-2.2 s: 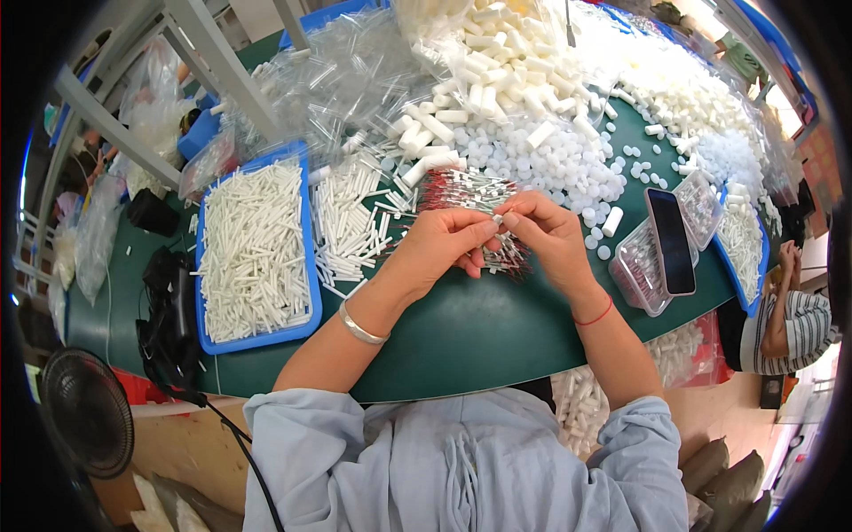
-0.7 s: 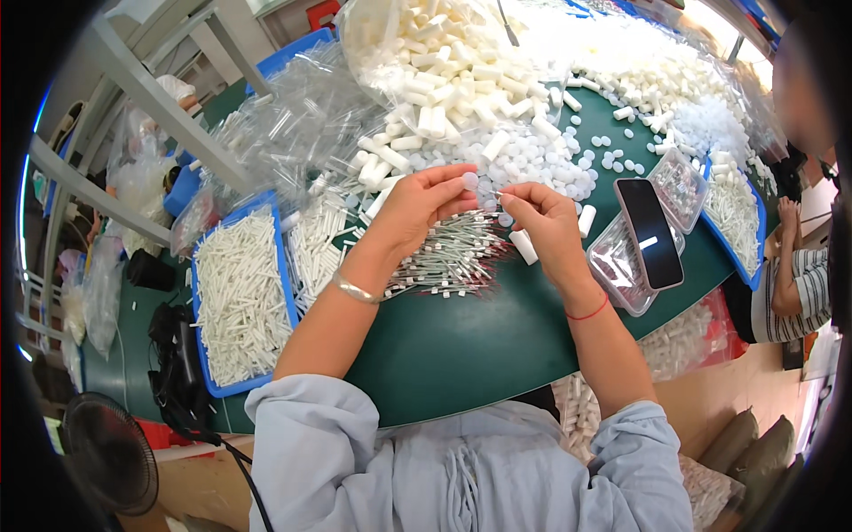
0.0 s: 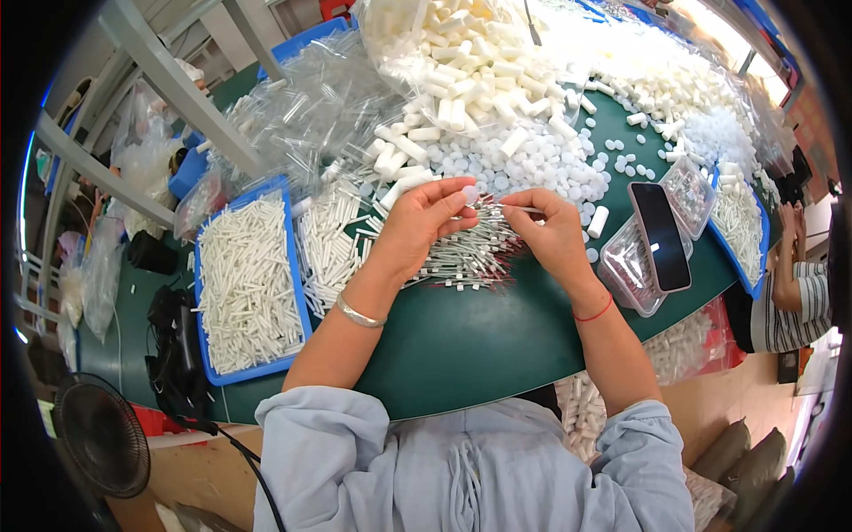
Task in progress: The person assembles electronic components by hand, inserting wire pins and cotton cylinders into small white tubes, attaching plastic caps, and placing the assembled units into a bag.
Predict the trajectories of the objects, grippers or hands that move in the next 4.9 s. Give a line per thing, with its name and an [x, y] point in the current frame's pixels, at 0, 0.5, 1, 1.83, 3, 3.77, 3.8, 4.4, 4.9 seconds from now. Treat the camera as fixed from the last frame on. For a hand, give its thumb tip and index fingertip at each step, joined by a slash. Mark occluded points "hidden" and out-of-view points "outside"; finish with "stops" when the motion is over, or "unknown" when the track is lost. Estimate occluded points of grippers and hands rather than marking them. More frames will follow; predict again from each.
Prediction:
wire pin with red leads: [516, 207] [513, 210] [502, 217] [506, 212] [509, 207] hidden hidden hidden hidden
translucent round plastic cap: [470, 194] [470, 199] [482, 218] [493, 210] hidden hidden hidden hidden hidden
white cotton cylinder: hidden hidden hidden hidden [480, 209] [478, 231] [476, 229] [481, 229] [493, 210]
left hand: [463, 194]/[471, 184] [465, 199]/[470, 191] [475, 214]/[482, 218] [493, 213]/[491, 205] [478, 214]/[483, 208] [470, 238]/[466, 224] [472, 243]/[464, 225] [365, 159]/[370, 145] [449, 231]/[457, 196]
right hand: [508, 212]/[505, 205] [507, 215]/[505, 205] [496, 222]/[499, 213] [504, 215]/[502, 214] [502, 212]/[498, 200] [500, 235]/[481, 214] [499, 238]/[476, 212] [479, 241]/[482, 220] [495, 221]/[491, 204]

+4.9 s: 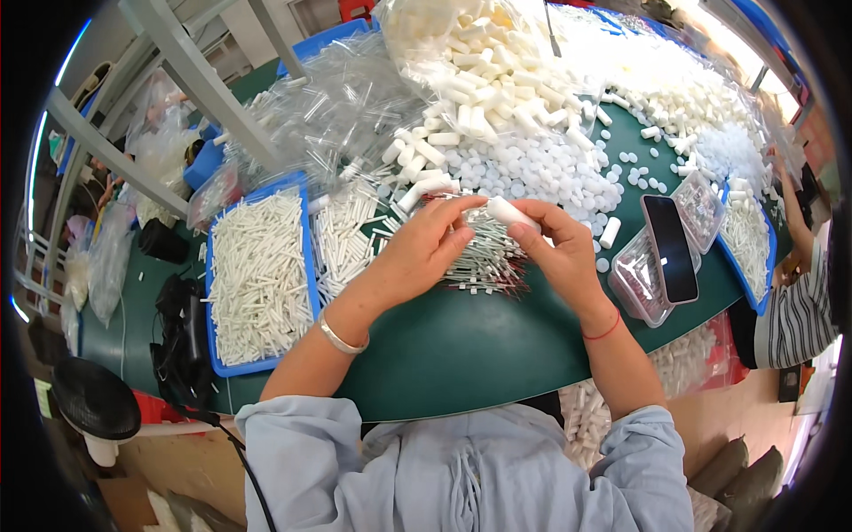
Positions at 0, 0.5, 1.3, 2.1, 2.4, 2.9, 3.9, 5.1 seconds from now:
white cotton cylinder: [511, 215] [490, 248] hidden [491, 264] [479, 269] [467, 255] hidden hidden
clear plastic tube: [469, 217] [467, 247] hidden [491, 264] [479, 269] [467, 252] hidden hidden
left hand: [468, 234]/[476, 200] [473, 250]/[467, 240] [488, 252]/[479, 270] [486, 256]/[480, 283] [477, 242]/[483, 275] [456, 214]/[478, 253] outside [363, 233]/[361, 233]
right hand: [512, 227]/[510, 210] [497, 261]/[492, 242] [484, 281]/[481, 230] [480, 279]/[464, 244] [496, 251]/[464, 238] [495, 260]/[494, 199] [598, 436]/[625, 414] [409, 242]/[406, 235]

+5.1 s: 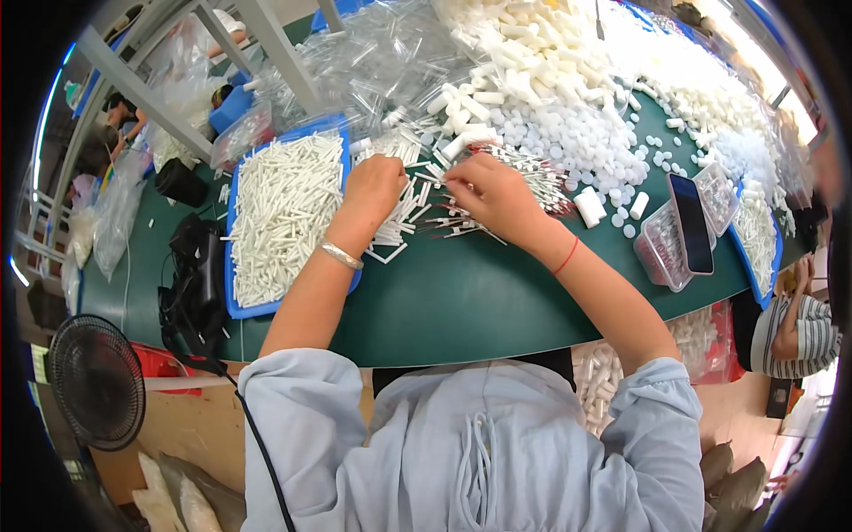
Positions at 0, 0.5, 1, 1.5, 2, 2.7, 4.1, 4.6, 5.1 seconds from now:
wire pin with red leads: [446, 184] [533, 171] [531, 177] [521, 187] [519, 190] [632, 161] [571, 167] [561, 175] [580, 161]
thin white sleeve tube: hidden [494, 185] [512, 197] [513, 190] [516, 192] [632, 161] [580, 172] [572, 181] hidden
translucent round plastic cap: hidden hidden hidden hidden hidden hidden [530, 148] [542, 169] [576, 157]
left hand: [400, 179]/[398, 179] [492, 179]/[497, 179] [506, 191]/[511, 192] [506, 199]/[504, 192] [508, 200]/[508, 192] [598, 151]/[601, 138] [528, 152]/[527, 135] [539, 170]/[538, 168] [519, 122]/[514, 119]
right hand: [455, 185]/[453, 178] [553, 160]/[539, 155] [550, 169]/[538, 162] [526, 190]/[518, 184] [530, 192]/[520, 186] [652, 151]/[646, 149] [565, 168]/[568, 160] [555, 179]/[557, 174] [588, 157]/[584, 158]

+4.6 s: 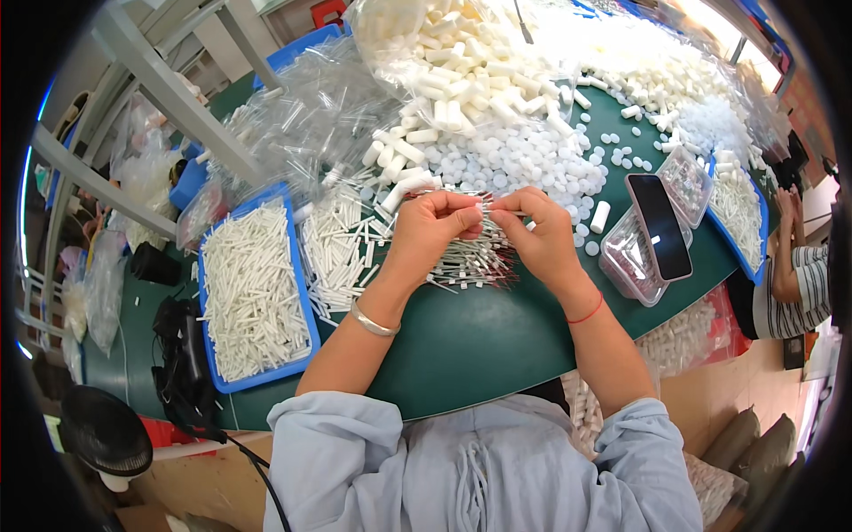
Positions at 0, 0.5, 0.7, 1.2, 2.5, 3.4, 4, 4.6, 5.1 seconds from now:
wire pin with red leads: [501, 210] [521, 188] [523, 184] [509, 196] [501, 213] hidden hidden hidden hidden
translucent round plastic cap: [481, 207] [516, 186] [518, 182] [504, 196] [491, 207] hidden hidden hidden hidden
white cotton cylinder: hidden hidden [425, 178] [417, 156] [475, 220] [470, 246] [481, 214] [468, 208] [453, 240]
left hand: [477, 210]/[478, 206] [450, 161]/[446, 158] [424, 183]/[415, 180] [426, 167]/[418, 152] [477, 215]/[490, 221] [471, 236]/[462, 211] [374, 199]/[386, 180] [435, 217]/[445, 203] [434, 230]/[434, 231]
right hand: [495, 216]/[496, 210] [528, 183]/[525, 185] [531, 183]/[528, 181] [517, 185]/[512, 186] [493, 217]/[491, 205] [476, 259]/[457, 213] [481, 225]/[487, 203] [470, 221]/[472, 198] [459, 255]/[461, 236]

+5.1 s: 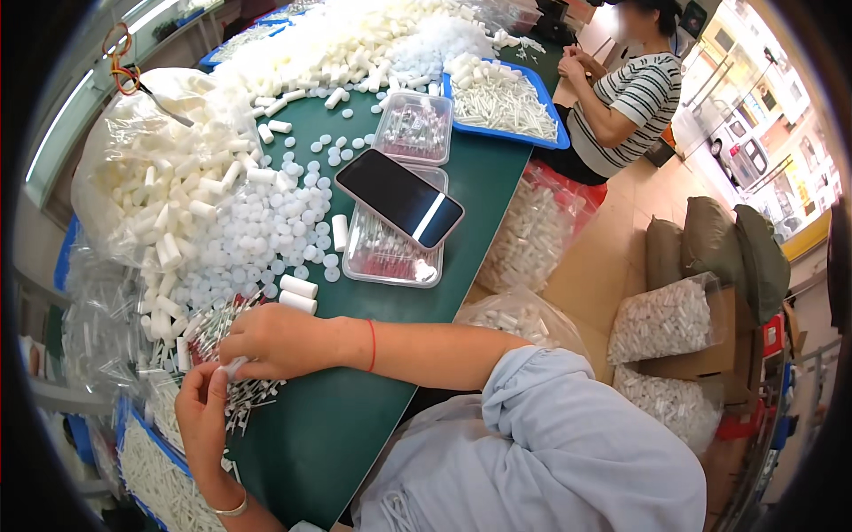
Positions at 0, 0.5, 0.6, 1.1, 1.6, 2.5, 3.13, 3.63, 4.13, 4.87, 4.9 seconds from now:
white cotton cylinder: [234, 366] [224, 384] [222, 387] [225, 381] [237, 390] [227, 408] [195, 412] [469, 412] [444, 404] [431, 405] [431, 405]
clear plastic tube: [224, 372] [222, 385] [222, 387] [225, 381] [237, 390] [227, 408] [192, 412] [468, 412] [443, 404] [430, 405] [429, 405]
left hand: [216, 369]/[221, 366] [235, 378]/[238, 379] [211, 378]/[219, 381] [202, 370]/[226, 379] [215, 378]/[234, 388] [200, 382]/[222, 400] [156, 413]/[181, 367] [439, 417]/[447, 397] [411, 403]/[422, 388] [402, 405]/[414, 385] [402, 405]/[413, 385]
right hand: [245, 376]/[233, 360] [249, 399]/[219, 375] [240, 400]/[216, 369] [228, 400]/[200, 362] [242, 419]/[210, 399] [226, 400]/[196, 387] [220, 400]/[196, 351] [465, 429]/[458, 414] [441, 417]/[436, 401] [425, 415]/[428, 400] [424, 415]/[429, 401]

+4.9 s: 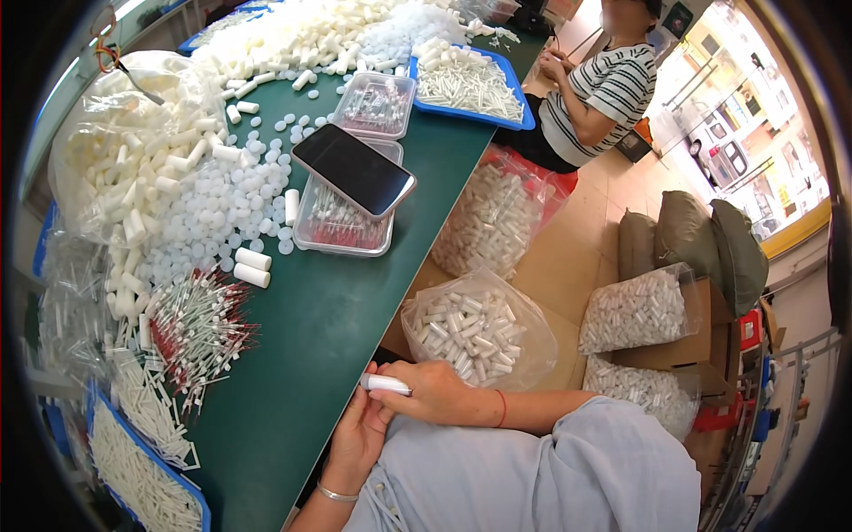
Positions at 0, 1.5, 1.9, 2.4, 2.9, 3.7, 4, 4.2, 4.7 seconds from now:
left hand: [357, 384]/[369, 364] [371, 384]/[379, 359] [368, 383]/[381, 358] [368, 380]/[382, 354] [361, 386]/[376, 361] [361, 388]/[376, 362] [369, 387]/[381, 364] [368, 385]/[384, 362] [375, 388]/[385, 365]
right hand: [379, 395]/[385, 381] [390, 391]/[387, 378] [383, 393]/[387, 381] [376, 389]/[387, 382] [375, 388]/[384, 376] [373, 383]/[381, 382] [379, 387]/[386, 388] [375, 389]/[386, 390] [384, 373]/[388, 392]

